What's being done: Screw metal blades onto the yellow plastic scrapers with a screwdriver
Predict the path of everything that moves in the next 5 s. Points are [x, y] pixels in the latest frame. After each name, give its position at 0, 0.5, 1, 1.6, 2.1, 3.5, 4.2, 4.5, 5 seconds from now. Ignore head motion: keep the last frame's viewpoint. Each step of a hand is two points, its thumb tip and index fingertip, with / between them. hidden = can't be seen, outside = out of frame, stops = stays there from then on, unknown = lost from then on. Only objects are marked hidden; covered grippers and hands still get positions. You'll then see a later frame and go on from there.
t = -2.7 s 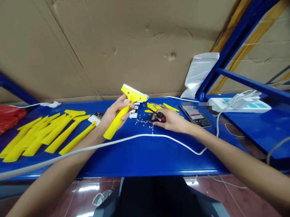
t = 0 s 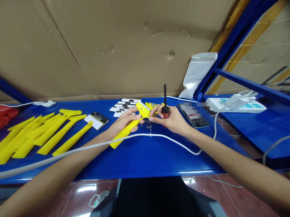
yellow plastic scraper with blade: [131, 125] [131, 126] [129, 121] [122, 118] [124, 120] [135, 133] [134, 134] [134, 134] [133, 130]
red and black screwdriver: [165, 111] [165, 110] [165, 110] [156, 125] [156, 125] [164, 119] [163, 112] [164, 112] [166, 108]
left hand: [142, 116]/[142, 110] [142, 117]/[142, 111] [136, 113]/[136, 105] [130, 108]/[129, 100] [132, 110]/[133, 101] [148, 127]/[149, 122] [148, 129]/[147, 124] [148, 128]/[147, 124] [145, 123]/[146, 118]
right hand: [148, 118]/[164, 118] [148, 119]/[163, 115] [149, 115]/[162, 115] [151, 135]/[151, 133] [151, 135]/[152, 133] [148, 122]/[162, 124] [146, 124]/[162, 119] [148, 123]/[163, 119] [149, 112]/[157, 112]

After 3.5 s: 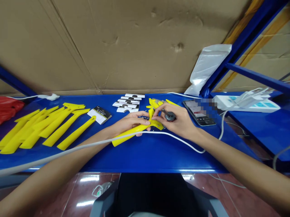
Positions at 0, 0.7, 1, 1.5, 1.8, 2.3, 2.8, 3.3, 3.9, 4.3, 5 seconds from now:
yellow plastic scraper with blade: [138, 129] [137, 130] [137, 130] [136, 126] [132, 119] stops
red and black screwdriver: [169, 116] [168, 109] [169, 108] [172, 104] [181, 94] [182, 92] [189, 98] [184, 99] [184, 100] [183, 101] [181, 104]
left hand: [152, 123]/[152, 119] [152, 126]/[151, 121] [152, 124]/[151, 120] [148, 119]/[150, 114] [142, 109]/[142, 104] stops
right hand: [152, 118]/[166, 121] [150, 120]/[167, 116] [152, 119]/[168, 115] [154, 108]/[161, 108] [168, 99]/[173, 95] [179, 97]/[185, 85] [182, 102]/[199, 89] [180, 103]/[192, 93] [179, 103]/[192, 93] [178, 105]/[192, 95] [174, 111]/[190, 99]

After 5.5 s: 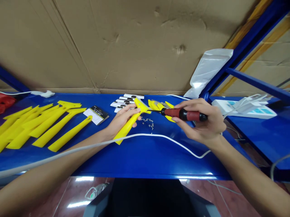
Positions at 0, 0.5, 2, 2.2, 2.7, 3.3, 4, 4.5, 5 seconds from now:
red and black screwdriver: [179, 113] [179, 116] [174, 97] [174, 100] [174, 102] [175, 102] [174, 104] [175, 104] [177, 103]
right hand: [170, 120]/[184, 110] [169, 124]/[183, 112] [168, 97]/[184, 86] [168, 105]/[184, 89] [164, 113]/[183, 90] [165, 112]/[184, 94] [166, 116]/[183, 95] [165, 110]/[183, 98] [169, 107]/[190, 91]

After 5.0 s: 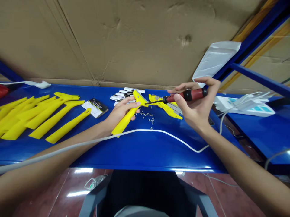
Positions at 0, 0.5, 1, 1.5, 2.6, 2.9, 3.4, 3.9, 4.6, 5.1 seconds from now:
red and black screwdriver: [180, 96] [177, 95] [177, 94] [176, 94] [175, 96] [176, 95] [176, 96] stops
right hand: [172, 100]/[195, 84] [171, 101]/[189, 87] [171, 100]/[187, 87] [170, 100]/[185, 88] [168, 102]/[184, 90] [170, 101]/[184, 88] [172, 100]/[186, 87] [170, 101]/[184, 88] [170, 101]/[185, 86] [166, 107]/[182, 91]

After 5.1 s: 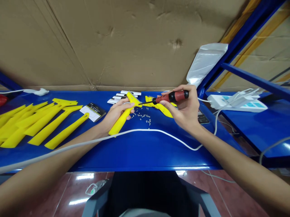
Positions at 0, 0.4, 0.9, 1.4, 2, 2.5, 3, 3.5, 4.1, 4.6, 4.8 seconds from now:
red and black screwdriver: [167, 98] [167, 98] [171, 97] [168, 96] [168, 95] [166, 97] [166, 97] [181, 86] [182, 85] [179, 88] [178, 89]
right hand: [160, 108]/[174, 92] [160, 109]/[173, 92] [162, 103]/[179, 88] [162, 104]/[175, 90] [163, 102]/[177, 90] [160, 105]/[176, 92] [161, 105]/[175, 92] [183, 84]/[194, 82] [185, 81]/[194, 84] [180, 86]/[190, 83] [177, 89]/[189, 83]

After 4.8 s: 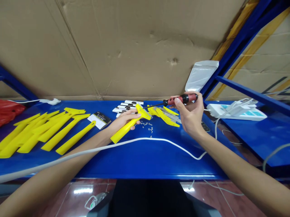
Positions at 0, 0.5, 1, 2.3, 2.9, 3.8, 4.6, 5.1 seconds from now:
red and black screwdriver: [177, 100] [175, 103] [176, 104] [172, 106] stops
right hand: [176, 100]/[186, 95] [173, 103]/[184, 96] [169, 110]/[187, 94] [164, 115]/[182, 93] [165, 115]/[184, 93] [166, 112]/[182, 97] [166, 112]/[180, 98] [166, 112]/[179, 99]

